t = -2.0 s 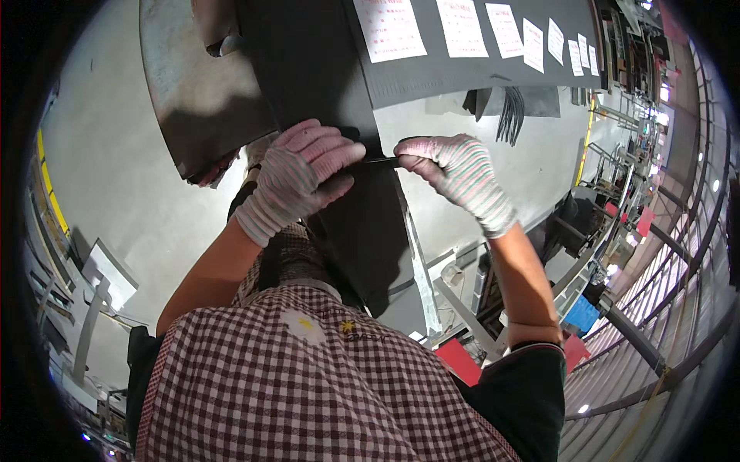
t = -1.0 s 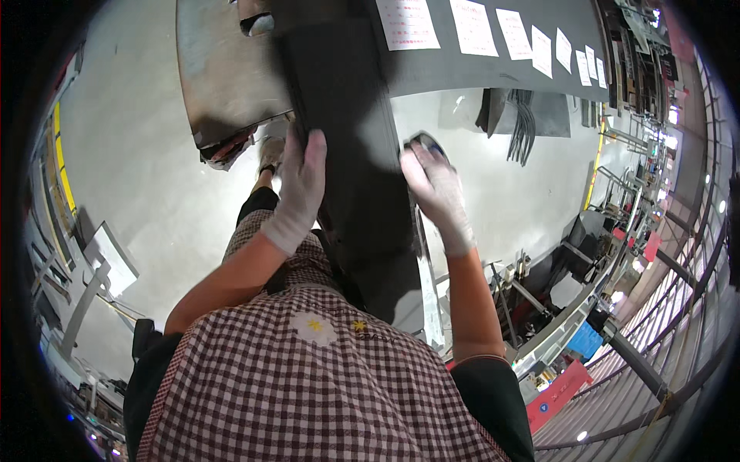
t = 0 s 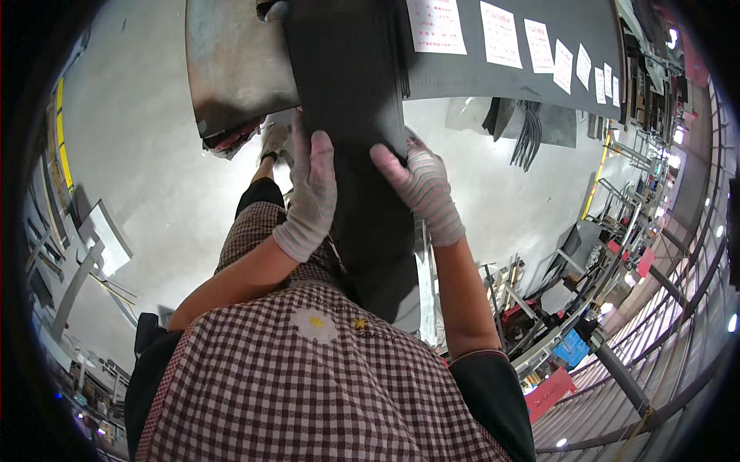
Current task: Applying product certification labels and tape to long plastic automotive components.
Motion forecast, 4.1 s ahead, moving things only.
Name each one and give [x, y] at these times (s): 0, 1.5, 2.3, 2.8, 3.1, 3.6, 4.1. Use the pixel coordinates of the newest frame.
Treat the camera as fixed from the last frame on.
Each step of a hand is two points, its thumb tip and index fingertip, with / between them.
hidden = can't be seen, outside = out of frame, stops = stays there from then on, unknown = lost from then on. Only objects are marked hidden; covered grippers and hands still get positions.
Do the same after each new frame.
bundle of long black plastic strips: [367, 196] [370, 214] [360, 108] [400, 218] [375, 241] [372, 213] [350, 189]
roll of black tape: [412, 143] [401, 163] [436, 146] [273, 172] [372, 150] [407, 142] [431, 142]
left hand: [331, 135]/[309, 109] [279, 178]/[279, 173] [354, 143]/[353, 136] [294, 161]/[286, 133] [347, 141]/[363, 120] [363, 162]/[379, 141] [323, 29]/outside
right hand: [372, 150]/[399, 135] [377, 177]/[385, 147] [325, 157]/[349, 117] [326, 150]/[356, 111] [362, 202]/[368, 136] [392, 134]/[396, 127] [426, 137]/[427, 125]

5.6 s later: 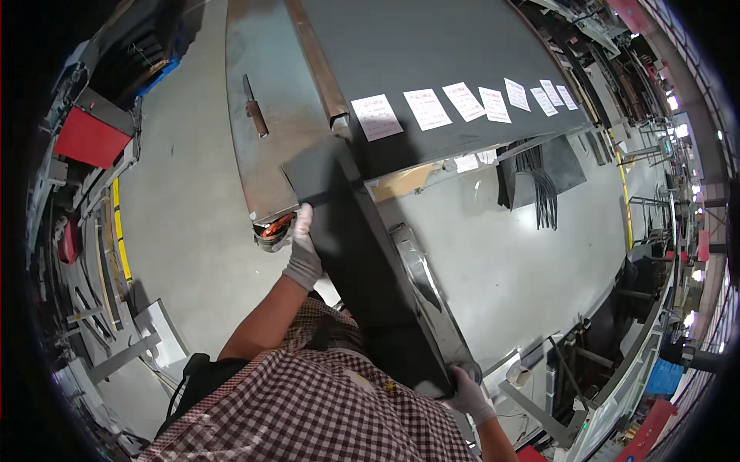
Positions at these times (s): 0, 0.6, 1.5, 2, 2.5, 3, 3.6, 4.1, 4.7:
bundle of long black plastic strips: [368, 271] [303, 168] [295, 90] stops
bundle of long black plastic strips: [353, 64] [353, 64] [353, 64] [353, 64] [379, 68] [394, 100] [398, 132] [394, 129] [391, 137]
roll of black tape: [468, 374] hidden hidden [472, 202] [408, 183] [447, 183] [478, 181] [458, 177] [457, 202]
tape-covered metal stand: [428, 300] [428, 300] [435, 303] [457, 274] stops
left hand: [302, 205]/[329, 200] [290, 150]/[285, 130] [411, 250]/[392, 232] [369, 137]/[343, 139] [367, 131]/[348, 135] [385, 157]/[361, 161] [399, 185]/[376, 182] [368, 205]/[369, 214] [426, 213]/[429, 205]
right hand: [432, 403]/[449, 369] [293, 136]/[328, 117] [476, 330]/[470, 336] [466, 189]/[472, 189] [416, 152]/[416, 163] [450, 172]/[435, 176] [470, 194]/[465, 180] [442, 177]/[446, 177] [396, 221]/[418, 178]

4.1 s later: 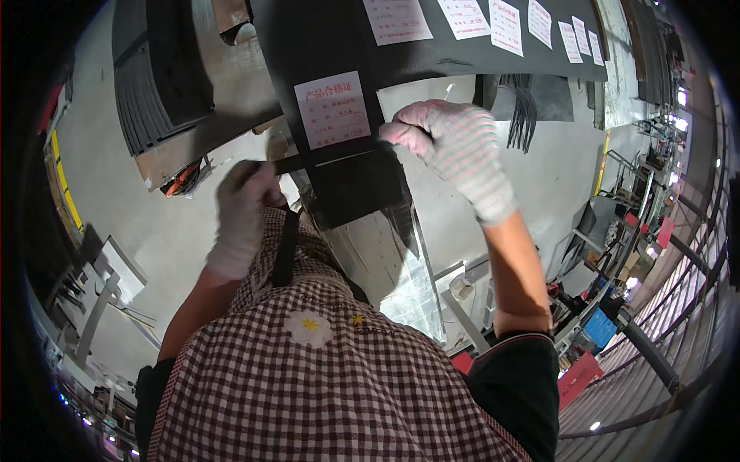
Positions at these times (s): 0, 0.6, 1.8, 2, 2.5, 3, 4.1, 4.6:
bundle of long black plastic strips: [314, 46] [313, 54] [309, 52] [309, 49] [325, 121] [300, 139] [330, 100] [329, 80]
roll of black tape: [410, 133] [411, 137] [393, 133] [387, 133] [418, 216] [313, 188] [276, 144] [340, 146]
left hand: [272, 164]/[274, 173] [366, 147]/[373, 133] [354, 166]/[360, 135] [353, 163]/[361, 132] [328, 215]/[317, 199] [288, 205]/[285, 195] [278, 152]/[281, 139] [340, 141]/[345, 111]
right hand: [383, 136]/[393, 126] [312, 182]/[347, 125] [381, 128]/[383, 129] [375, 118]/[375, 117] [402, 226]/[396, 213] [313, 228]/[284, 199] [309, 159]/[344, 100] [336, 177]/[334, 139]

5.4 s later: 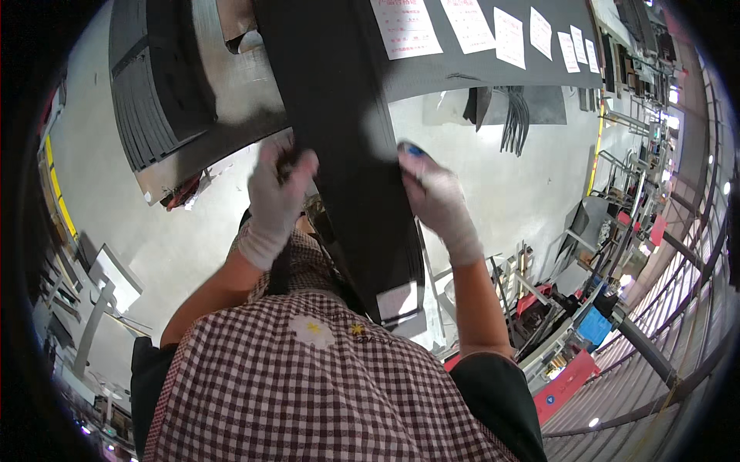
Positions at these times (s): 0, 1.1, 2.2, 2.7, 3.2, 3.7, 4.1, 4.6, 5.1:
bundle of long black plastic strips: [349, 162] [343, 176] [334, 114] [344, 132] [348, 165] [354, 202] [358, 207] [358, 207] [342, 131]
roll of black tape: [414, 159] [408, 136] [332, 202] [401, 148] [404, 151] [390, 140] [422, 129] [406, 130] [409, 138]
left hand: [312, 158]/[297, 141] [296, 165]/[299, 164] [312, 188]/[310, 166] [352, 185]/[362, 148] [313, 162]/[288, 136] [317, 139]/[292, 118] [311, 180]/[248, 133] [291, 154]/[298, 148] [347, 151]/[356, 142]
right hand: [404, 172]/[396, 157] [397, 141]/[408, 117] [315, 191]/[358, 126] [398, 151]/[396, 147] [402, 165]/[392, 148] [377, 169]/[377, 144] [420, 182]/[402, 142] [386, 135]/[397, 126] [303, 185]/[323, 124]

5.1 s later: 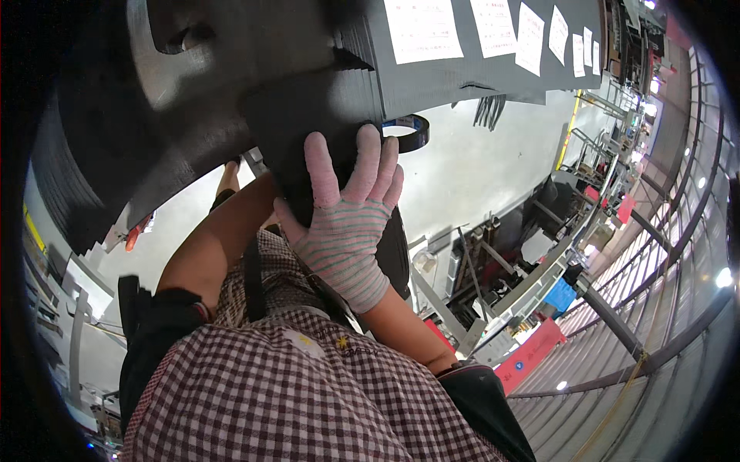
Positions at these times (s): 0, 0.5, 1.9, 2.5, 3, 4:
bundle of long black plastic strips: [330, 127] [379, 238] [336, 216] [338, 239] [298, 239] [322, 273]
roll of black tape: [402, 133] [276, 237] [432, 212] [429, 292] [410, 328] [434, 366]
long rusty brown bar: [176, 23] [176, 23] hidden outside stops
left hand: [332, 146]/[342, 134] [290, 222]/[284, 192] outside [250, 94]/[193, 77] [158, 128]/[222, 84] [241, 304]/[281, 267]
right hand: [290, 203]/[317, 136] [296, 188]/[338, 126] [439, 205]/[434, 186] [411, 304]/[417, 280] [377, 356]/[393, 319] [399, 377]/[420, 364]

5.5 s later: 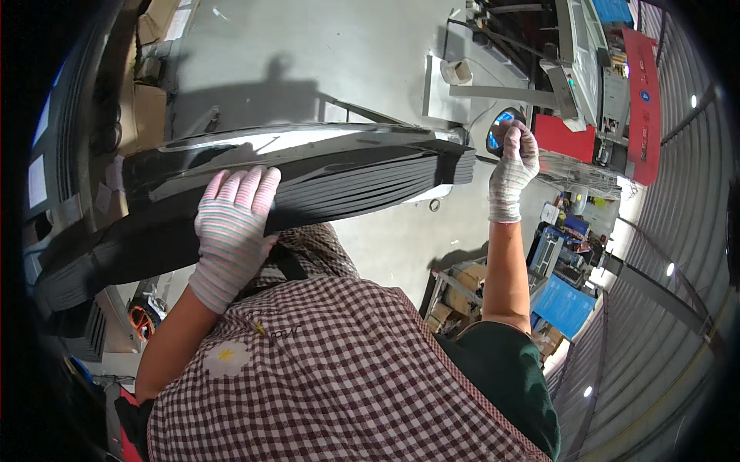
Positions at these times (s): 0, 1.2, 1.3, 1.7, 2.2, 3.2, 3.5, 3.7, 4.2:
bundle of long black plastic strips: [289, 191] [176, 259] [163, 265] [127, 314] [92, 310] [126, 241] [157, 226] [168, 228] [180, 221]
roll of black tape: [505, 133] [492, 123] [485, 115] [171, 113] hidden hidden hidden hidden hidden
left hand: [271, 236]/[276, 171] [317, 246]/[314, 206] [317, 255]/[306, 211] [121, 345]/[100, 338] unknown
right hand: [509, 129]/[506, 122] [479, 132]/[479, 123] [479, 128]/[478, 118] [155, 200]/[92, 184] [84, 304]/[65, 276] [311, 218]/[301, 141] [325, 220]/[333, 136] [255, 216]/[258, 150] [206, 188]/[208, 177]

